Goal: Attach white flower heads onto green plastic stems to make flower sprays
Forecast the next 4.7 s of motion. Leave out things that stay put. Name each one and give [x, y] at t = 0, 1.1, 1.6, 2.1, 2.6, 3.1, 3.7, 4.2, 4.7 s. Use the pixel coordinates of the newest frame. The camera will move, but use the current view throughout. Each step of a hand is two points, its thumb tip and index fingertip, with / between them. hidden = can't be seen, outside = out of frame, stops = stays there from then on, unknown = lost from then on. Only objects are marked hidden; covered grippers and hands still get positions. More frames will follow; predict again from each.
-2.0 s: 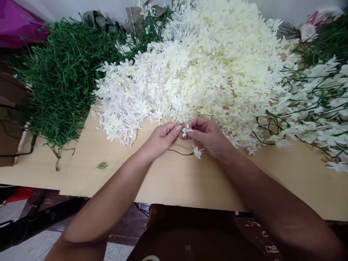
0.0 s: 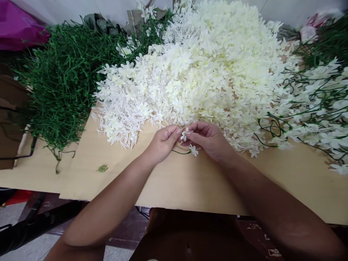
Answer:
green stem with white flowers: [183, 153] [183, 150] [204, 121] hidden hidden hidden hidden hidden hidden
white flower head: hidden hidden hidden hidden hidden [186, 88] [175, 119] [179, 125] [180, 126]
left hand: [188, 129]/[179, 142] [188, 129]/[174, 143] [182, 124]/[183, 139] [186, 132]/[185, 143] [186, 132]/[185, 143] [185, 125]/[185, 125] [180, 118]/[175, 119] [182, 121]/[177, 121] [182, 124]/[177, 125]
right hand: [182, 136]/[186, 134] [180, 139]/[186, 139] [217, 125]/[218, 125] outside [161, 90]/[159, 86] [183, 92]/[185, 95] [179, 124]/[182, 128] [168, 91]/[167, 92] [172, 87]/[170, 85]

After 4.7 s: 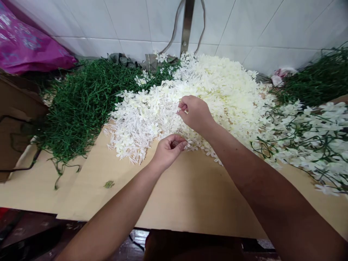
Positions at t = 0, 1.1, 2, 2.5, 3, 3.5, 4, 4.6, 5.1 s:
white plastic stamen: hidden hidden hidden [189, 111] [196, 139] [192, 142] hidden hidden hidden
left hand: [190, 143]/[184, 144] [192, 145]/[185, 144] [191, 143]/[183, 143] [190, 140]/[185, 137] [193, 146]/[189, 145] [191, 144]/[186, 143] [190, 141]/[182, 141] [190, 142]/[186, 141] [192, 144]/[188, 141]
right hand: [180, 112]/[179, 110] [174, 119]/[173, 113] [182, 112]/[182, 111] [189, 111]/[188, 109] [199, 139]/[196, 139] [189, 146]/[188, 143] [194, 143]/[194, 148] [192, 142]/[191, 146] [188, 145]/[189, 148]

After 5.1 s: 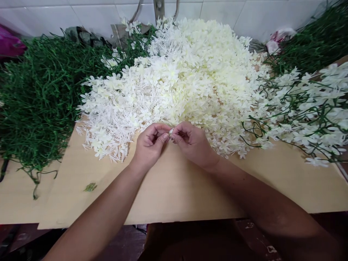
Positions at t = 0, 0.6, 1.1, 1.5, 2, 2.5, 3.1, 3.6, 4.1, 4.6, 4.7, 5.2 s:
white flower head: [171, 133] [173, 133] [171, 133] [171, 139] [167, 143] [168, 140] [169, 137] [171, 133] stops
right hand: [172, 135]/[174, 138] [172, 131]/[178, 133] [171, 136]/[175, 136] [170, 140]/[174, 143] [169, 143]/[170, 149] unknown

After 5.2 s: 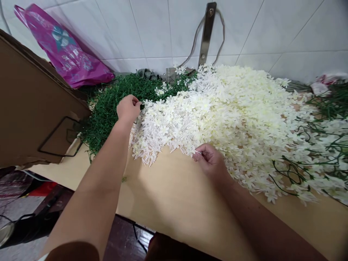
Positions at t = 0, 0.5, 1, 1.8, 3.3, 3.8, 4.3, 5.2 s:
white flower head: [142, 105] [129, 79] hidden hidden hidden hidden hidden hidden
green plastic stem: hidden hidden [136, 88] [180, 162] stops
left hand: [139, 104]/[138, 102] [124, 76]/[123, 75] [134, 81]/[134, 82] [200, 154]/[198, 162] [194, 158]/[191, 164] [193, 159]/[189, 165] [196, 156]/[193, 162] [199, 154]/[194, 161]
right hand: [195, 154]/[197, 156] [193, 153]/[196, 156] [193, 154]/[195, 156] [200, 154]/[204, 156] [194, 157]/[198, 157] [192, 159]/[200, 162] [195, 160]/[199, 158] [196, 155]/[200, 158]

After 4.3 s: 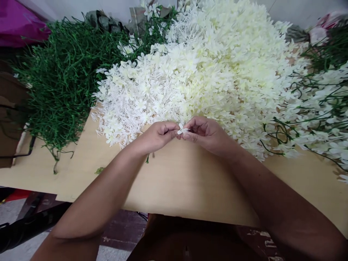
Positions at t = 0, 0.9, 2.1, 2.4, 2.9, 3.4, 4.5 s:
left hand: [182, 132]/[179, 139] [185, 130]/[180, 139] [181, 124]/[176, 131] [184, 132]/[179, 130] [177, 133]/[181, 131] [179, 128]/[172, 139] [177, 130]/[169, 139]
right hand: [180, 137]/[185, 134] [181, 132]/[187, 134] [183, 130]/[187, 128] [181, 132]/[185, 128] [183, 128]/[183, 129] [184, 125]/[188, 129] [180, 133]/[179, 133]

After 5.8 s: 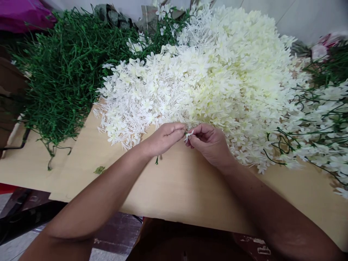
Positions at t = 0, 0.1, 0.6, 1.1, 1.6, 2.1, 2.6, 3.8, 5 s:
left hand: [187, 131]/[182, 143] [186, 130]/[181, 142] [187, 132]/[182, 143] [186, 133]/[185, 143] [189, 132]/[185, 143] [190, 131]/[183, 143] [192, 125]/[185, 140] [193, 129]/[186, 143] [192, 134]/[188, 149]
right hand: [185, 138]/[190, 137] [186, 136]/[189, 133] [185, 136]/[190, 134] [188, 136]/[195, 135] [188, 136]/[195, 135] [187, 135]/[196, 134] [191, 130]/[192, 128] [191, 133]/[192, 133] [188, 140]/[194, 138]

